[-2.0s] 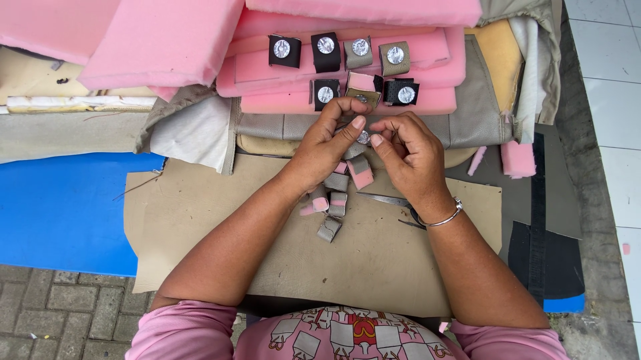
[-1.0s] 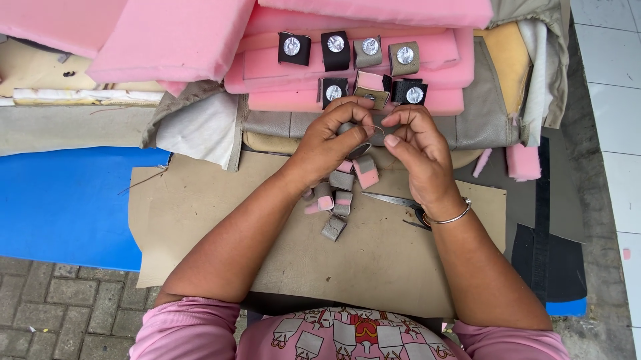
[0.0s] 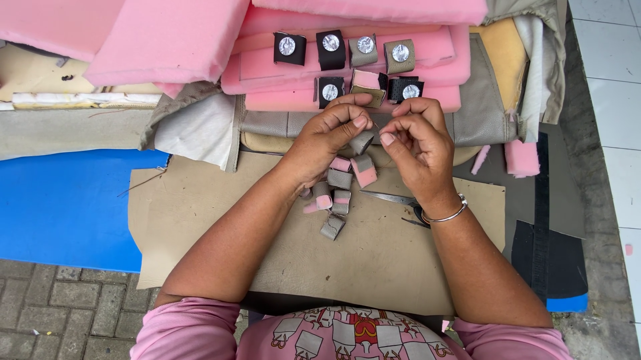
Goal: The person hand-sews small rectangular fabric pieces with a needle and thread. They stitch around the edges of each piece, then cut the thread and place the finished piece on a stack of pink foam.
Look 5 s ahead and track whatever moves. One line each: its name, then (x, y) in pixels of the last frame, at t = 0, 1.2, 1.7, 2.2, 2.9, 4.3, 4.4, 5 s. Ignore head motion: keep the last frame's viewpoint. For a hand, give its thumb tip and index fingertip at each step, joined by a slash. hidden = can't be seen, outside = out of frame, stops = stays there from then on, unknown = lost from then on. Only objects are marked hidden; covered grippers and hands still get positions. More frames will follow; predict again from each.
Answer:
gray fabric loop with rhinestone button: (361, 141) (379, 154) (383, 149) (387, 151) (368, 158) (355, 140) (354, 142) (362, 152)
left hand: (364, 118)/(370, 123) (375, 133)/(374, 139) (375, 128)/(379, 134) (384, 142)/(380, 124) (371, 139)/(376, 142) (358, 113)/(361, 118) (360, 113)/(362, 118) (374, 125)/(373, 136)
right hand: (384, 133)/(387, 130) (389, 135)/(389, 137) (403, 129)/(400, 130) (398, 133)/(396, 132) (388, 136)/(386, 136) (438, 105)/(427, 98) (451, 102)/(441, 95) (393, 133)/(396, 136)

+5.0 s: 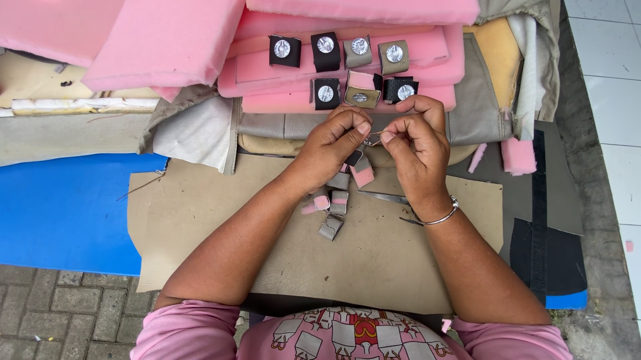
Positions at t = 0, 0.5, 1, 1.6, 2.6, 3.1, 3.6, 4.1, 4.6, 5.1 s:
gray fabric loop with rhinestone button: (358, 152) (354, 147) (346, 146) (348, 149) (349, 142) (343, 130) (339, 129) (349, 135) (355, 147) (363, 154)
left hand: (369, 125)/(368, 136) (361, 114)/(366, 129) (361, 114)/(363, 124) (366, 130)/(368, 130) (362, 133)/(365, 133) (355, 124)/(355, 124) (359, 116)/(362, 114) (366, 125)/(367, 123) stops
right hand: (388, 133)/(391, 136) (397, 139)/(380, 123) (397, 128)/(402, 108) (374, 138)/(378, 136) (373, 139)/(374, 137) (368, 146)/(365, 150) (386, 128)/(400, 118) (384, 132)/(389, 137) (377, 139)/(378, 136) (386, 158)/(384, 154)

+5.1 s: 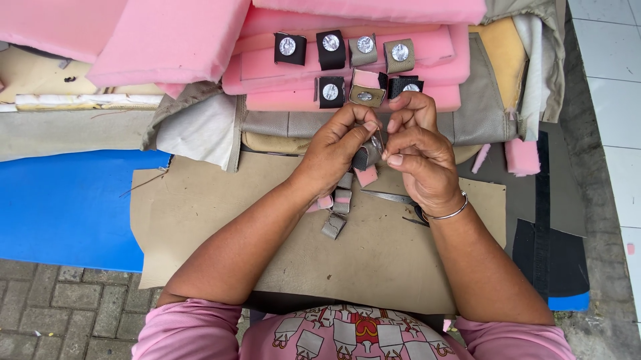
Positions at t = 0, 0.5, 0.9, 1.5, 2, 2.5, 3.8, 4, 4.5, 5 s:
gray fabric loop with rhinestone button: (367, 154) (348, 136) (301, 101) (356, 142) (355, 138) (353, 139) (362, 116) (362, 114) (356, 107) (297, 67)
left hand: (369, 123)/(375, 124) (349, 103)/(352, 103) (288, 72)/(290, 71) (368, 118)/(368, 115) (351, 107)/(355, 107) (343, 99)/(354, 99) (367, 125)/(366, 90) (366, 123)/(367, 90) (360, 111)/(360, 81) (292, 67)/(295, 46)
right hand: (391, 158)/(389, 155) (392, 137)/(386, 140) (431, 145)/(413, 151) (382, 135)/(380, 128) (392, 161)/(387, 165) (429, 104)/(423, 93) (373, 140)/(389, 116) (363, 144)/(374, 123) (367, 141)/(368, 121) (361, 156)/(351, 159)

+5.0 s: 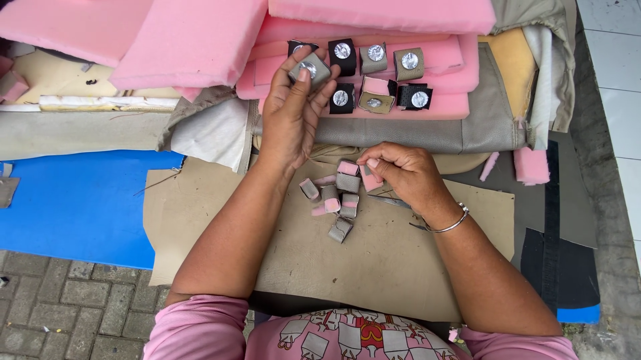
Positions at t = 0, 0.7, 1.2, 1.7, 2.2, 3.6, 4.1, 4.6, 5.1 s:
gray fabric loop with rhinestone button: (309, 72) (300, 80) (308, 101) (313, 96) stops
left hand: (305, 71)/(308, 52) (298, 81)/(298, 56) (308, 110)/(319, 87) (315, 110)/(312, 94) (303, 104)/(313, 95) (304, 116)/(312, 91) (299, 115)/(306, 93) (307, 115)/(307, 91) (300, 108)/(303, 88)
right hand: (370, 160)/(359, 162) (382, 153)/(368, 150) (380, 153)/(369, 151) (378, 150)/(366, 152) (376, 153)/(364, 155) (373, 155)/(360, 157) (372, 156)/(360, 159) (371, 157)/(360, 161) (368, 163)/(356, 165)

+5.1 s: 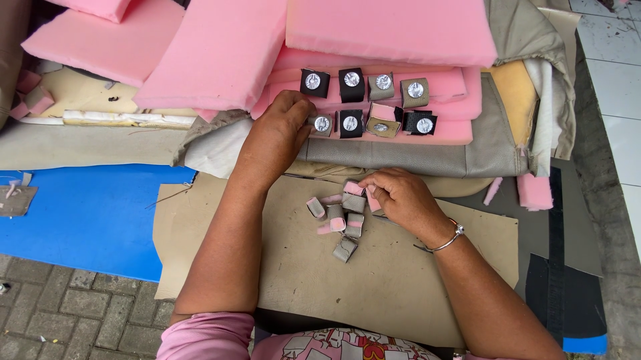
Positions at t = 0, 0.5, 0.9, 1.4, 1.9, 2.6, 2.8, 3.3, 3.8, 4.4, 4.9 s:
gray fabric piece with pink foam and rhinestone: (375, 199) (375, 199) (375, 199) (375, 199) (370, 197) (379, 181) (377, 178) (378, 148) (358, 135) (383, 188) (382, 170)
long needle with thread: hidden hidden hidden hidden hidden hidden hidden (397, 212) (403, 185) (411, 147) (398, 131)
small folded gray fabric and foam piece: (316, 208) (316, 208) (316, 208) (316, 208) (305, 213) (288, 222) (297, 217) stops
left hand: (309, 132)/(313, 114) (315, 135)/(310, 121) (310, 149)/(306, 120) (361, 199)/(363, 163) (325, 223)/(337, 202) (370, 201)/(369, 169) (370, 194)/(367, 176) (371, 160)/(371, 155) (352, 139)/(368, 130) (376, 203)/(377, 187) (375, 187)/(379, 153)
right hand: (374, 186)/(362, 188) (373, 187)/(361, 188) (370, 187)/(360, 188) (389, 168)/(375, 167) (375, 207)/(370, 210) (389, 175)/(379, 169) (392, 169)/(385, 166) (390, 173)/(386, 174) (400, 213)/(398, 211) (428, 157)/(426, 153) (407, 136)/(407, 125)

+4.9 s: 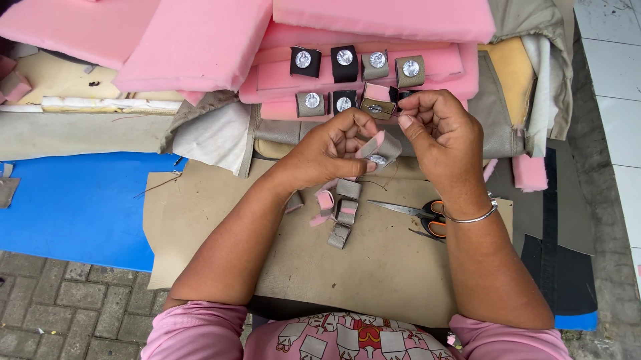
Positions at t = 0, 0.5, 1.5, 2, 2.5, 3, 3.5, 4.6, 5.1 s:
gray fabric piece with pink foam and rhinestone: (380, 150) (375, 163) (353, 114) (344, 111) (351, 125) (353, 127) (349, 123) (380, 162) (406, 238)
long needle with thread: (396, 109) (391, 140) (349, 68) (345, 63) (361, 77) (364, 82) (361, 77) (396, 120) (377, 110)
left hand: (373, 169)/(376, 133) (369, 178)/(384, 151) (356, 127)/(360, 101) (343, 122)/(349, 104) (342, 137)/(358, 118) (342, 139)/(362, 120) (339, 136)/(362, 116) (376, 177)/(386, 155) (378, 184)/(386, 161)
right hand: (405, 115)/(405, 103) (406, 138)/(399, 124) (324, 178)/(313, 176) (362, 156)/(346, 149) (412, 132)/(396, 116) (400, 143)/(382, 135) (430, 143)/(414, 139) (410, 102)/(400, 98) (386, 116)/(385, 113)

